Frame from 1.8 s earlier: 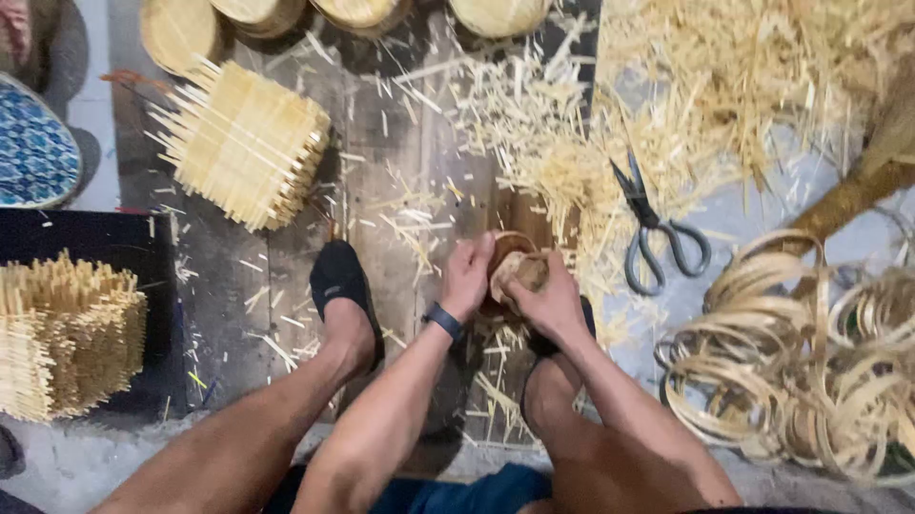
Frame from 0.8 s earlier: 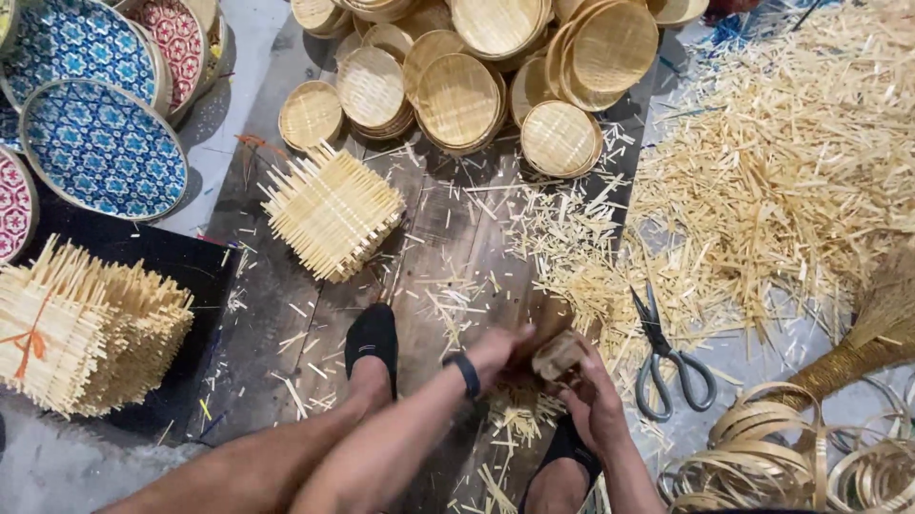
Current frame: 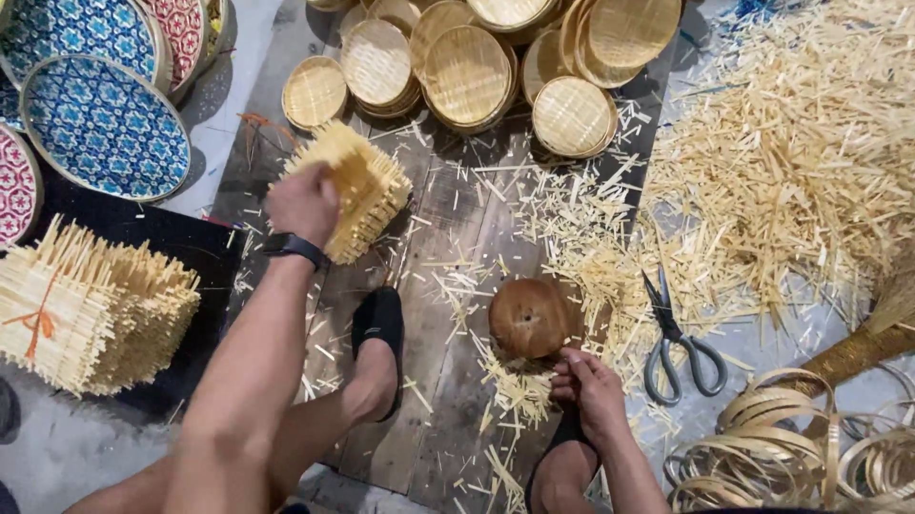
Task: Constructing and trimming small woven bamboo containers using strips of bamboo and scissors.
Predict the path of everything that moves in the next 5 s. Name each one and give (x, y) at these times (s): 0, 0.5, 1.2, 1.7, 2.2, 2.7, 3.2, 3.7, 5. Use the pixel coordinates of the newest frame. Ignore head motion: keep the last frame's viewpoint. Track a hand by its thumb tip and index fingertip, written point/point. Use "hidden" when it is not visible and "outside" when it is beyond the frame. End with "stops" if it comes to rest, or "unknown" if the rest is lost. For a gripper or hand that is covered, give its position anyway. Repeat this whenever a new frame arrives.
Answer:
woven bamboo mat for a small tray: (347, 178) (358, 204) (530, 330) (529, 323) (532, 329) (547, 315) (526, 314) (538, 318) (540, 322)
square woven bamboo mat: (345, 174) (355, 200) (529, 326) (531, 319) (533, 327) (446, 215) (358, 198) stops
left hand: (337, 187)/(343, 180) (304, 173)/(304, 151) (492, 310)/(468, 292) (482, 302)/(474, 299) (473, 304)/(465, 301) (390, 249)/(377, 242) (496, 304)/(467, 274) (497, 313)/(488, 307) (523, 365)/(517, 365)
right hand: (574, 359)/(563, 354) (588, 356)/(576, 354) (563, 345)/(564, 351) (583, 336)/(572, 335) (587, 332)/(570, 316) (599, 331)/(592, 337) (577, 335)/(576, 335) (572, 341)/(586, 334) (844, 461)/(860, 461)

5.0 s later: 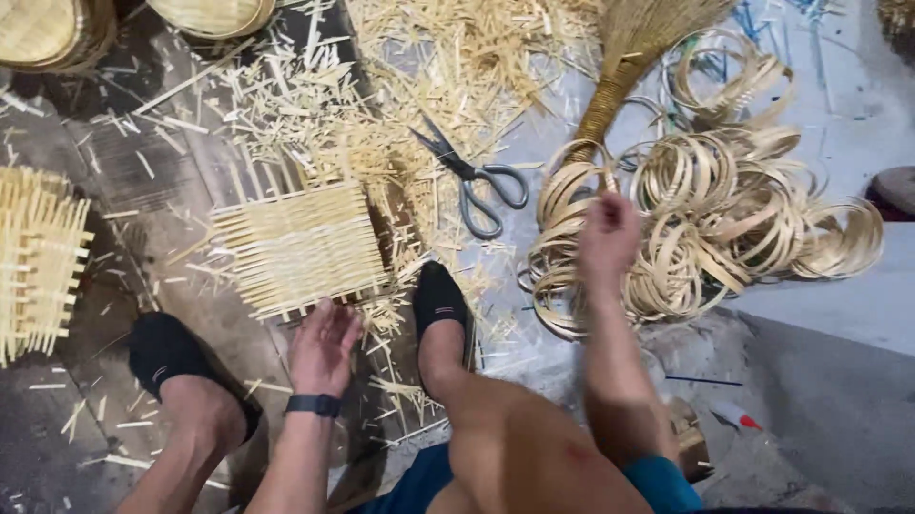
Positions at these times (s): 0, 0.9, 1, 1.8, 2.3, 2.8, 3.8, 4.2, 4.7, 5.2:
thin bamboo ring: hidden (394, 309) (364, 351) (339, 270) (334, 271) (327, 264) (331, 258) (343, 284) (339, 256) (339, 260)
left hand: (328, 307)/(323, 311) (334, 260)/(351, 262) (300, 241)/(345, 290) (231, 228)/(260, 250) (246, 225)/(253, 259) (273, 270)/(268, 270) (284, 272)/(275, 268) (292, 251)/(284, 237) (315, 227)/(310, 219) (305, 211)/(306, 214)
right hand: (593, 204)/(601, 196) (387, 259)/(383, 246) (337, 307)/(317, 295) (380, 185)/(380, 219) (367, 202)/(379, 230) (362, 245)/(368, 238) (361, 237)/(370, 234) (356, 278)/(370, 283) (337, 297)/(339, 310) (349, 291)/(357, 313)

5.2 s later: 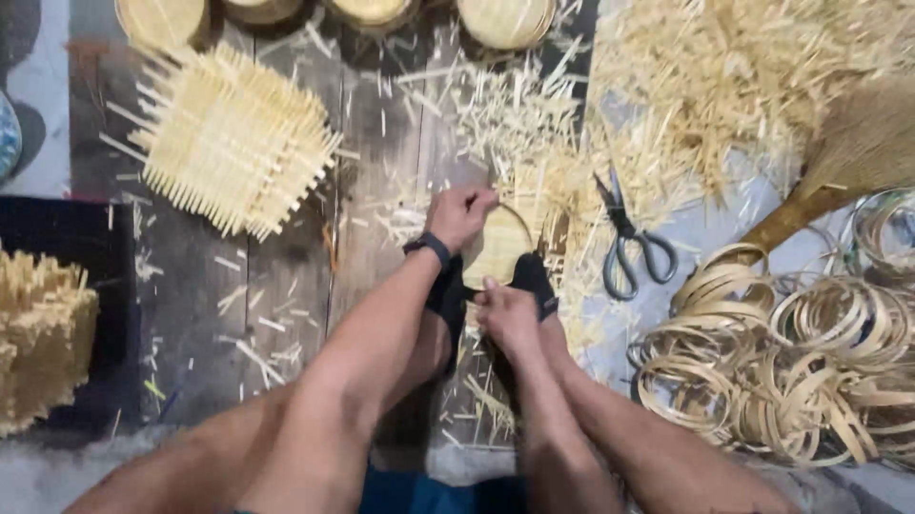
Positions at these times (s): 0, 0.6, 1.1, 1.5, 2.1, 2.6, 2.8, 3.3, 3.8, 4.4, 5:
round wooden mold with block handle: hidden hidden hidden hidden hidden (489, 229) (492, 223) (508, 214) (521, 229) (522, 224) (518, 217)
woven bamboo mat for a small tray: (500, 243) (500, 243) (500, 243) (500, 243) (493, 254) (492, 234) (494, 220) (511, 210) (522, 223) (524, 221) (518, 216)
thin bamboo ring: (496, 244) (493, 254) (476, 262) (474, 246) (486, 245) (492, 232) (492, 220) (509, 211) (520, 225) (521, 222) (517, 216)
large dark metal scissors: (626, 233) (626, 233) (626, 233) (626, 233) (626, 233) (613, 217) (605, 232) (573, 237) (576, 235) (580, 233) (580, 223)
left hand: (494, 190)/(490, 192) (488, 200)/(479, 200) (448, 213)/(448, 214) (444, 225)/(443, 226) (489, 227)/(485, 197) (467, 300)/(482, 284) (519, 249)/(493, 201) (511, 254)/(525, 203) (522, 245)/(513, 196) (527, 244)/(533, 188) (537, 239)/(507, 184)
right hand: (494, 275)/(490, 297) (529, 234)/(534, 242) (469, 205)/(489, 216) (458, 198)/(478, 196) (631, 191)/(646, 190) (608, 273)/(638, 248) (608, 267)/(627, 251) (579, 267)/(600, 243) (585, 251)/(608, 237) (597, 245)/(609, 232) (583, 242)/(613, 223)

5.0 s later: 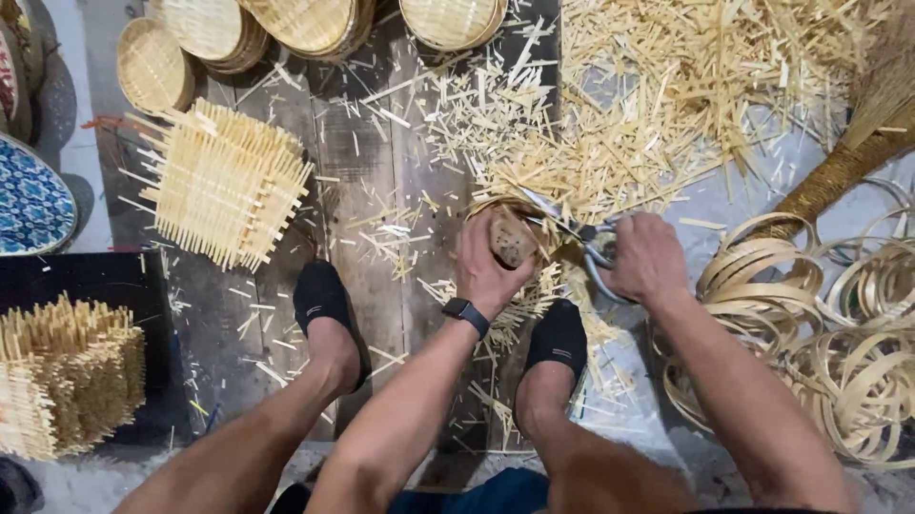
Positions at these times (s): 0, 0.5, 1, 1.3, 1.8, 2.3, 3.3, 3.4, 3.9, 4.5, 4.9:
round wooden mold with block handle: (510, 238) (509, 237) (503, 242) (503, 238) (498, 245) (501, 247) (514, 257) (512, 260) (511, 265) (513, 269) (502, 279)
woven bamboo mat for a small tray: (510, 237) (506, 236) (500, 240) (499, 238) (498, 243) (503, 249) (514, 263) (511, 264) (509, 261) (508, 255) (505, 266)
thin bamboo ring: (509, 237) (504, 236) (499, 240) (498, 238) (498, 243) (503, 249) (514, 263) (511, 263) (509, 261) (508, 255) (505, 266)
large dark metal scissors: (583, 236) (572, 235) (584, 239) (568, 230) (583, 237) (621, 220) stops
left hand: (529, 260)/(488, 210) (519, 270)/(506, 206) (503, 271)/(498, 219) (502, 272)/(513, 224) (517, 277)/(518, 228) (503, 253)/(481, 204) (477, 262)/(487, 258) (481, 280)/(490, 275) (473, 275)/(479, 259) (479, 236)/(483, 239) (476, 234)/(481, 255)
right hand: (590, 255)/(623, 231) (602, 254)/(616, 231) (607, 258)/(622, 242) (596, 255)/(618, 240) (606, 258)/(627, 247) (613, 244)/(641, 235) (552, 275)/(545, 285) (540, 280)/(539, 291) (542, 274)/(544, 296) (490, 281)/(524, 265) (480, 300)/(521, 265)

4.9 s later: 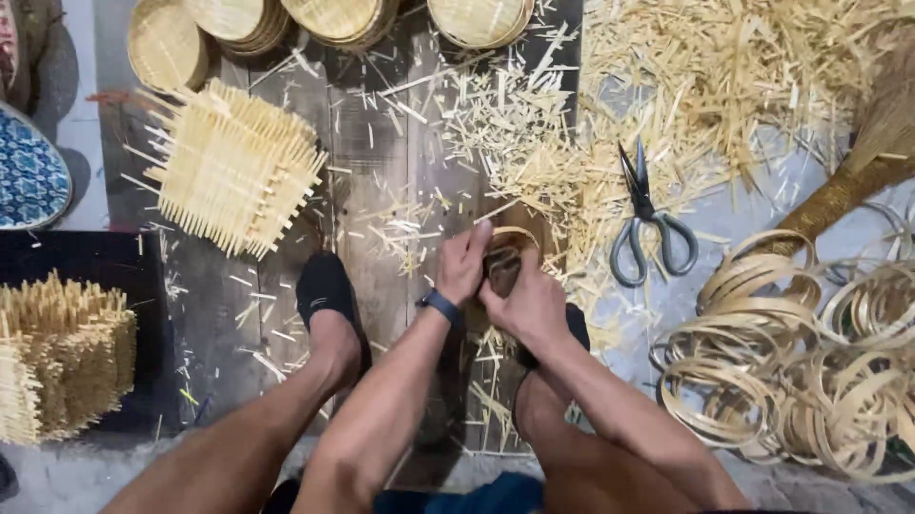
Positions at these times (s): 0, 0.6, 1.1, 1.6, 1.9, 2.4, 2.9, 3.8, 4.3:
round wooden mold with block handle: (508, 264) (508, 262) (553, 253) (577, 256) (594, 262) (609, 251) (526, 226) (511, 215) hidden
woven bamboo mat for a small tray: (510, 251) (508, 244) (540, 236) (486, 237) (470, 239) outside hidden hidden hidden
square woven bamboo mat: (236, 167) (236, 167) (236, 167) (236, 167) (236, 167) (236, 167) (236, 167) (271, 121) (493, 221)
thin bamboo ring: (510, 251) (508, 244) (540, 236) (486, 237) (470, 239) outside hidden hidden hidden
left hand: (485, 217)/(486, 239) (480, 210)/(480, 232) (473, 221)/(489, 219) (454, 216)/(457, 221) (431, 204)/(432, 209) outside (505, 221)/(494, 213) (271, 160)/(265, 153) (467, 243)/(465, 229)
right hand: (487, 283)/(528, 250) (485, 283)/(521, 259) (550, 259)/(574, 253) (574, 260)/(587, 253) (603, 262)/(601, 266) (624, 252)/(615, 254) (570, 236)/(550, 233) (568, 235)/(555, 239) (539, 236)/(546, 230)

